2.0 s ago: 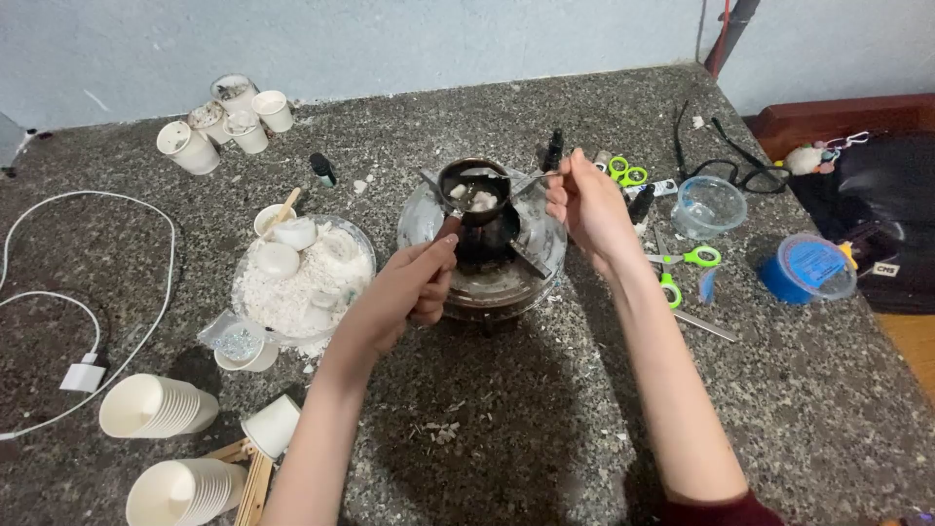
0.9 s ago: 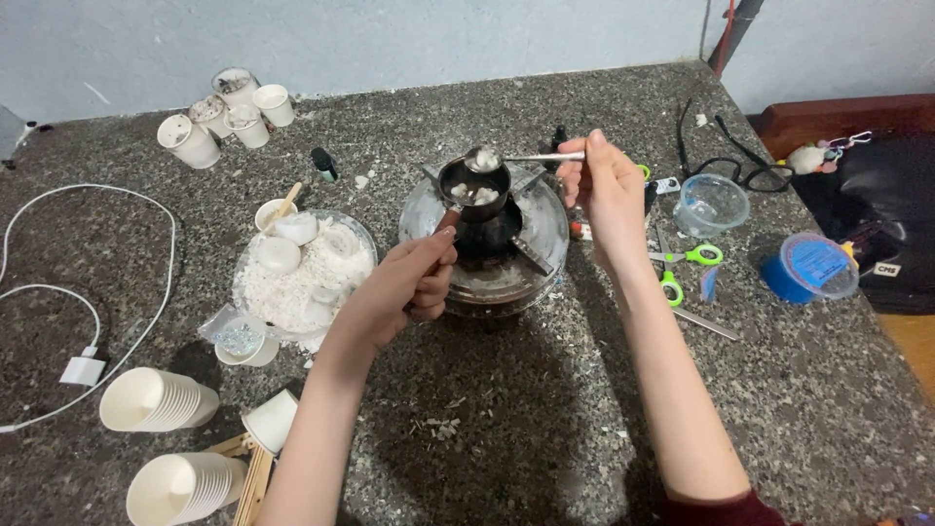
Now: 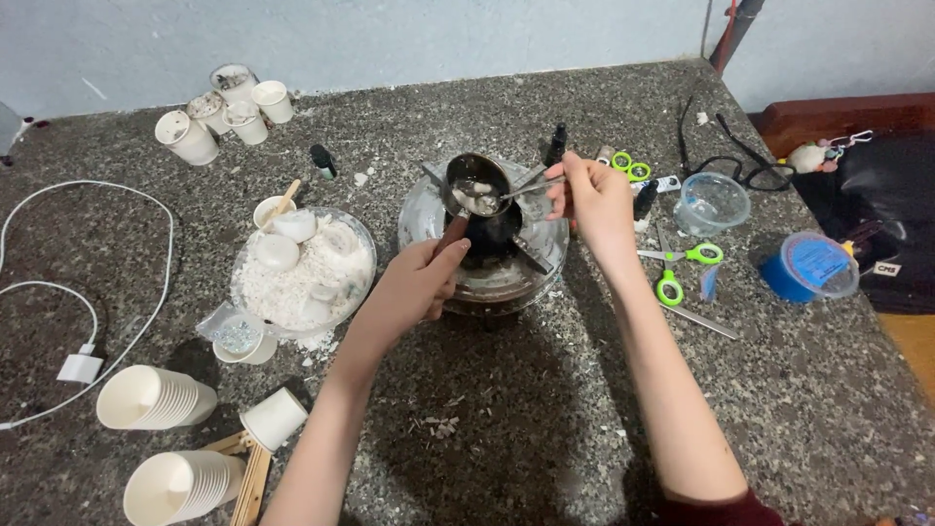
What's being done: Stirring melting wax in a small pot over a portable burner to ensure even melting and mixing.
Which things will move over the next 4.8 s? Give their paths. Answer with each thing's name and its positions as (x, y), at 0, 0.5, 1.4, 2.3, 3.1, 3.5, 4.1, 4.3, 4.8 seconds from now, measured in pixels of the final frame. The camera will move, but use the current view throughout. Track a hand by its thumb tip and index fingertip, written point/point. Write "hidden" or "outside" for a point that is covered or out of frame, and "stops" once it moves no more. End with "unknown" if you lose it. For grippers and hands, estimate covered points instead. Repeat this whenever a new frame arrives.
metal spoon: (526, 188) (520, 177) (523, 190) (516, 174) (512, 172) (510, 173) (517, 174) (506, 182) (519, 186)
right hand: (569, 155)/(548, 176) (579, 142)/(551, 163) (566, 153)/(544, 177) (573, 141)/(550, 155) (558, 148)/(541, 160) (554, 152)/(537, 163) (555, 148)/(538, 164) (538, 154)/(524, 170) (559, 150)/(530, 171)

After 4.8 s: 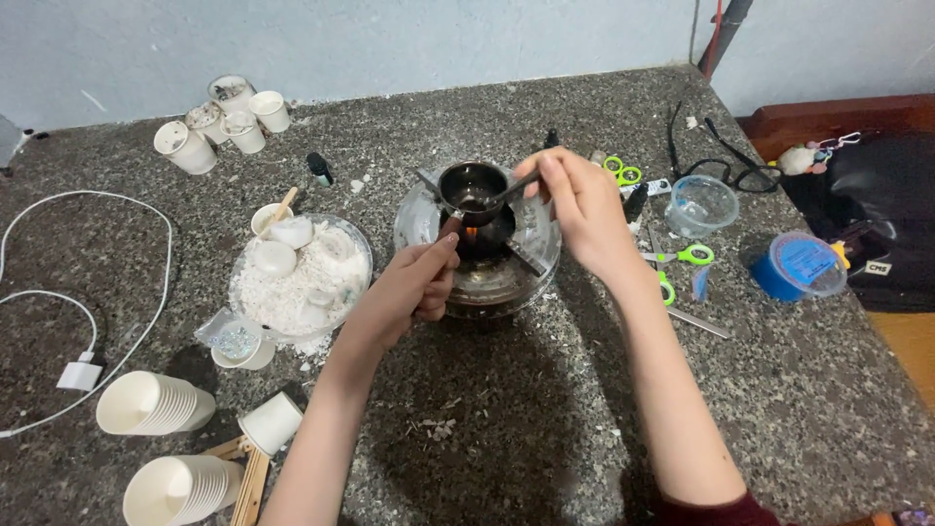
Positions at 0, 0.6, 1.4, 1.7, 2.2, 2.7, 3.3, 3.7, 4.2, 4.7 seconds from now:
right hand: (548, 155)/(521, 175) (547, 159)/(521, 175) (568, 147)/(537, 161) (558, 149)/(530, 167) (537, 158)/(515, 172) (562, 149)/(536, 165) (561, 147)/(534, 165) (549, 152)/(525, 168) (561, 146)/(534, 165) (566, 144)/(538, 161)

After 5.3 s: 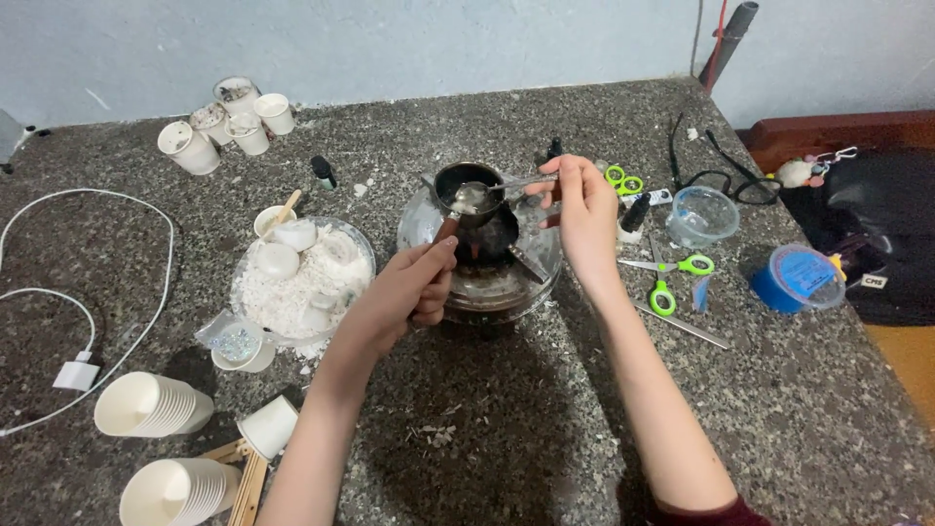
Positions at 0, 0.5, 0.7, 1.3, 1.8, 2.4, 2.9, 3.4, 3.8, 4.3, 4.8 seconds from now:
right hand: (571, 161)/(544, 175) (565, 160)/(538, 177) (571, 156)/(544, 169) (574, 157)/(548, 175) (565, 158)/(539, 174) (567, 159)/(539, 177) (553, 164)/(527, 184) (533, 170)/(518, 185) (553, 166)/(530, 190) (543, 164)/(517, 185) (549, 159)/(527, 177)

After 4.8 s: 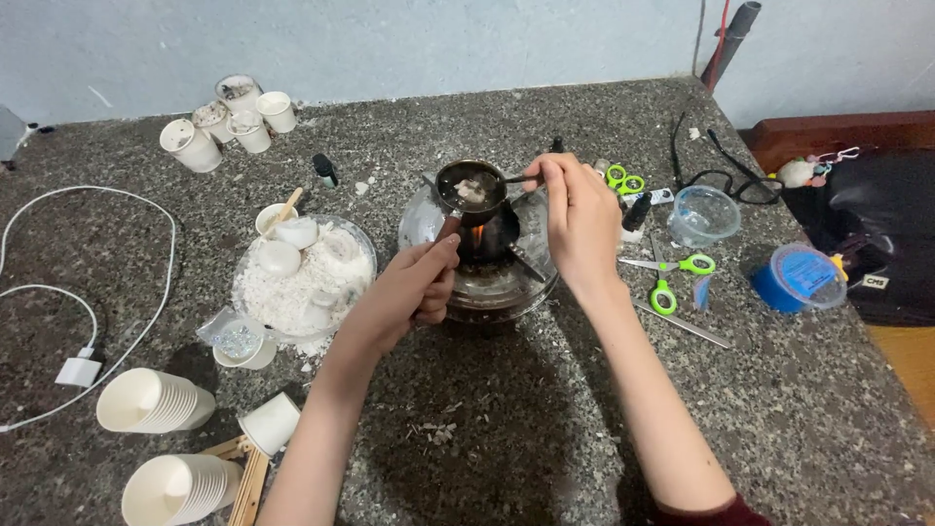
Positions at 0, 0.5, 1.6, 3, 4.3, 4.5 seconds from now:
right hand: (551, 156)/(529, 175) (570, 162)/(540, 177) (535, 187)/(580, 190) (533, 181)/(563, 179) (550, 251)/(524, 266) (593, 296)/(538, 324)

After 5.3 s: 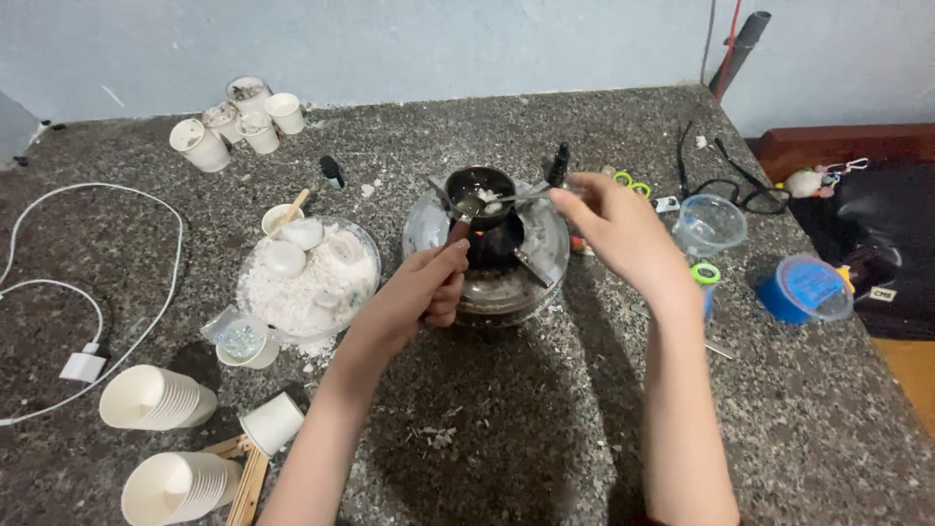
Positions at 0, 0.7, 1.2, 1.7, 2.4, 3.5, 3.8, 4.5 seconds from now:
metal spoon: (523, 196) (517, 180) (505, 199) (513, 189) (512, 193) (518, 183) (516, 182) (506, 176)
right hand: (551, 190)/(569, 182) (555, 152)/(528, 173) (521, 170)/(509, 192) (537, 164)/(523, 185) (536, 163)/(522, 187) (569, 147)/(541, 167) (567, 150)/(540, 168) (541, 156)/(518, 172)

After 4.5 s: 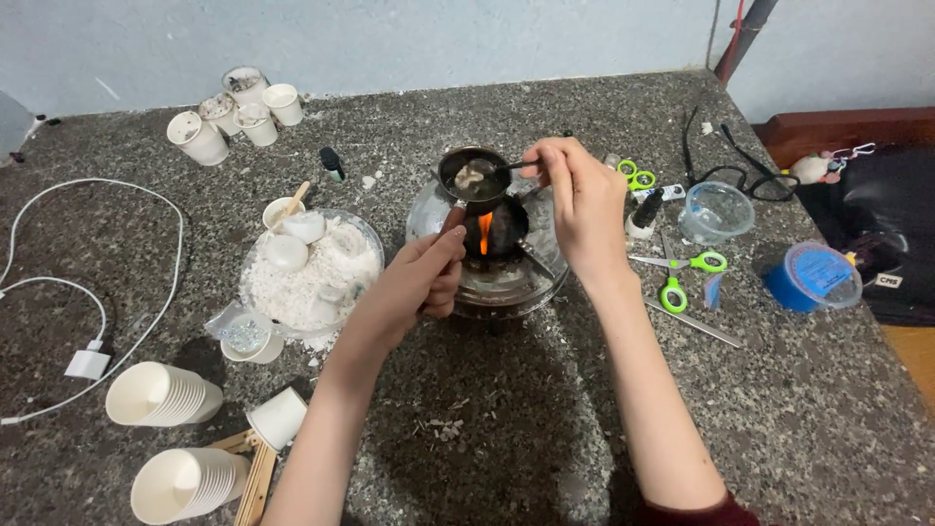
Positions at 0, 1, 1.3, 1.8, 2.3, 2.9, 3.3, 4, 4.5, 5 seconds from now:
metal spoon: (511, 167) (517, 173) (520, 184) (522, 168) (517, 185) (520, 174) (511, 189) (501, 180) (508, 186) (523, 174)
right hand: (547, 145)/(524, 163) (549, 147)/(528, 166) (561, 146)/(539, 170) (563, 142)/(538, 160) (549, 149)/(527, 175) (557, 144)/(533, 164) (528, 156)/(509, 174) (521, 155)/(505, 175) (538, 152)/(519, 174) (554, 145)/(534, 166)

